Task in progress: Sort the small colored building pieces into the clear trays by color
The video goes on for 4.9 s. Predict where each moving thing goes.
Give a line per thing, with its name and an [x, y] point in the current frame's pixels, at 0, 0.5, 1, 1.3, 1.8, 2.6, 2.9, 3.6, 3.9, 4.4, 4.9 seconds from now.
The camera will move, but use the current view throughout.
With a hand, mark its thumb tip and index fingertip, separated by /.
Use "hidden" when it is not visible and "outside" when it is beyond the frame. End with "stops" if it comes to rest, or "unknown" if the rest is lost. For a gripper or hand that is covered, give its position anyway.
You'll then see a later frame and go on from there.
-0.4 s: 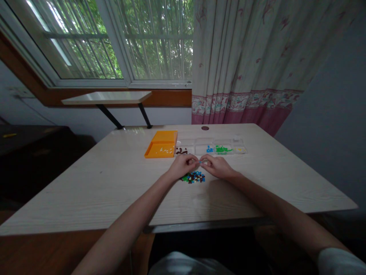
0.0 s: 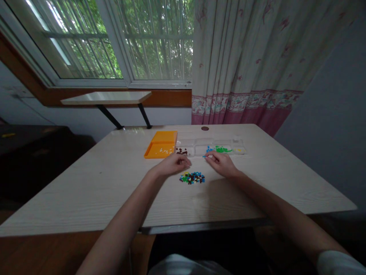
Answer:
small blue building piece: [204, 157] [211, 150] hidden hidden hidden hidden hidden hidden hidden hidden hidden
small yellow building piece: [186, 173] [186, 173] [186, 175] [190, 170] [197, 163] [206, 156] [209, 156] [240, 145] hidden hidden hidden
left hand: [190, 167]/[191, 167] [187, 174]/[189, 174] [185, 176]/[188, 176] [189, 169]/[189, 171] [197, 164]/[197, 165] [183, 172]/[186, 174] [182, 173]/[185, 175] [184, 170]/[184, 173] [191, 163]/[191, 165] [198, 163]/[198, 164] [198, 165]/[197, 166]
right hand: [207, 159]/[205, 157] [214, 152]/[212, 150] [215, 146]/[213, 143] [210, 154]/[207, 152] [198, 166]/[197, 164] [209, 157]/[208, 158] [211, 157]/[210, 158] [242, 145]/[243, 144] [228, 147]/[227, 145] [201, 165]/[199, 163] [201, 166]/[200, 165]

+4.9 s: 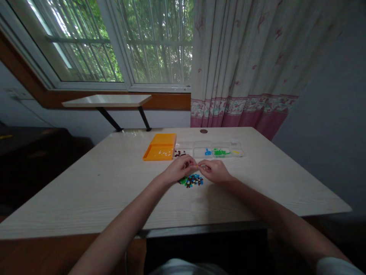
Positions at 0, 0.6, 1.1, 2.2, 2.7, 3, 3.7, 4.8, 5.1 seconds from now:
small green building piece: [198, 166] [209, 157] [210, 156] [217, 153] hidden hidden hidden hidden hidden
small dark brown building piece: hidden hidden hidden [184, 178] [196, 169] [197, 166] [187, 151] hidden hidden
left hand: [196, 166]/[195, 168] [179, 185]/[180, 181] [184, 183]/[183, 181] [183, 178]/[181, 179] [194, 169]/[194, 172] [197, 169]/[196, 167] [185, 154]/[185, 154] [196, 170]/[195, 170] [197, 170]/[197, 170]
right hand: [199, 167]/[199, 167] [211, 158]/[209, 157] [212, 157]/[210, 156] [220, 154]/[218, 154] [199, 171]/[198, 170] [200, 169]/[199, 169] [201, 174]/[199, 173] [201, 170]/[200, 170] [200, 169]/[198, 168]

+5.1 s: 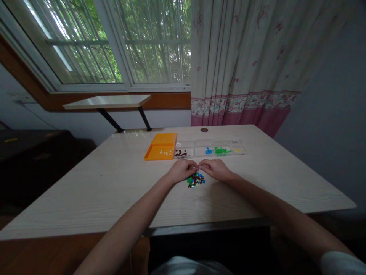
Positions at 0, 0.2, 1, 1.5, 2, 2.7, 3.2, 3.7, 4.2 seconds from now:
small blue building piece: [198, 167] [198, 165] [210, 155] [210, 153] hidden hidden hidden hidden hidden
left hand: [198, 169]/[198, 169] [198, 168]/[197, 168] [190, 173]/[192, 174] [190, 178]/[191, 177] [193, 168]/[192, 168] [198, 167]/[196, 164] [199, 166]/[197, 165] [200, 166]/[197, 166] [198, 167]/[198, 168]
right hand: [201, 168]/[199, 167] [201, 167]/[199, 165] [211, 156]/[209, 154] [213, 154]/[211, 153] [215, 149]/[214, 149] [201, 167]/[199, 163] stops

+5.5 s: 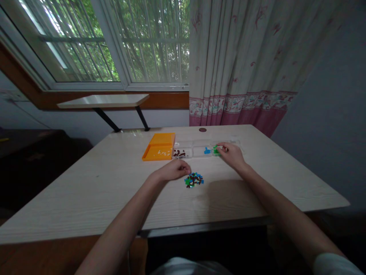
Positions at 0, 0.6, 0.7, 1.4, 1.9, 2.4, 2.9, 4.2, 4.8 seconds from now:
small yellow building piece: hidden hidden hidden [197, 168] [205, 157] [208, 155] [233, 146] hidden hidden
small dark brown building piece: hidden hidden hidden hidden hidden hidden [195, 164] [197, 160] [184, 148]
left hand: [190, 174]/[190, 176] [185, 170]/[186, 172] [185, 170]/[186, 172] [196, 170]/[196, 171] [198, 178]/[199, 173] [199, 178]/[200, 176] [195, 164]/[197, 165] [195, 161]/[195, 160] [183, 150]/[182, 149]
right hand: [218, 148]/[217, 146] [210, 159]/[207, 159] [205, 166]/[201, 165] [198, 171]/[197, 169] [206, 159]/[204, 158] [210, 155]/[208, 154] [235, 147]/[234, 146] [200, 166]/[199, 163] [202, 185]/[203, 181]

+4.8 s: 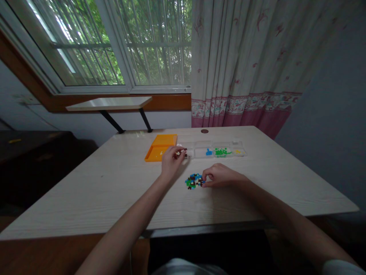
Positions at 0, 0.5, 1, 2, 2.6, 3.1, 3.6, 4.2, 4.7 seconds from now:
small blue building piece: [202, 183] [201, 171] [200, 163] [209, 155] [210, 154] hidden hidden hidden hidden
small dark brown building piece: hidden hidden hidden hidden hidden hidden [201, 168] [201, 168] [194, 155]
left hand: [185, 152]/[184, 150] [188, 157]/[187, 154] [198, 166]/[198, 164] [200, 182]/[205, 180] [200, 183]/[204, 180] [201, 182]/[204, 181] [201, 170]/[202, 169] [201, 170]/[200, 170] [192, 158]/[192, 157]
right hand: [204, 186]/[205, 183] [202, 171]/[203, 172] [201, 164]/[201, 164] [211, 157]/[209, 154] [211, 155]/[210, 153] [211, 155]/[209, 154] [204, 170]/[203, 169] [204, 170]/[203, 170] [207, 171]/[204, 170]

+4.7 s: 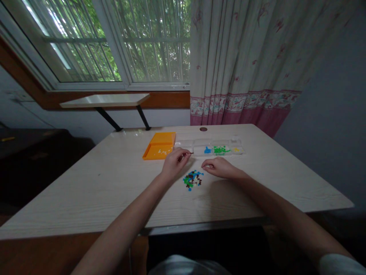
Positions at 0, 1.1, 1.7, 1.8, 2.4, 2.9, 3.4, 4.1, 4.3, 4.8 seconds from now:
small white building piece: hidden [201, 161] [199, 161] [198, 161] [188, 151] [163, 147] hidden hidden hidden hidden
small dark brown building piece: hidden hidden hidden hidden hidden [199, 179] [201, 166] [199, 163] [196, 160] [188, 151]
left hand: [190, 156]/[190, 155] [192, 159]/[193, 158] [198, 164]/[198, 164] [196, 162]/[196, 162] [189, 153]/[189, 153] [165, 149]/[164, 149] [178, 155]/[179, 155] [197, 165]/[198, 164] [194, 162]/[195, 160] [187, 153]/[188, 152]
right hand: [205, 169]/[202, 168] [201, 164]/[202, 165] [199, 163]/[200, 165] [199, 165]/[200, 166] [202, 182]/[200, 181] [202, 181]/[200, 180] [203, 168]/[202, 168] [201, 164]/[200, 163] [202, 164]/[201, 163] [201, 187]/[200, 183]

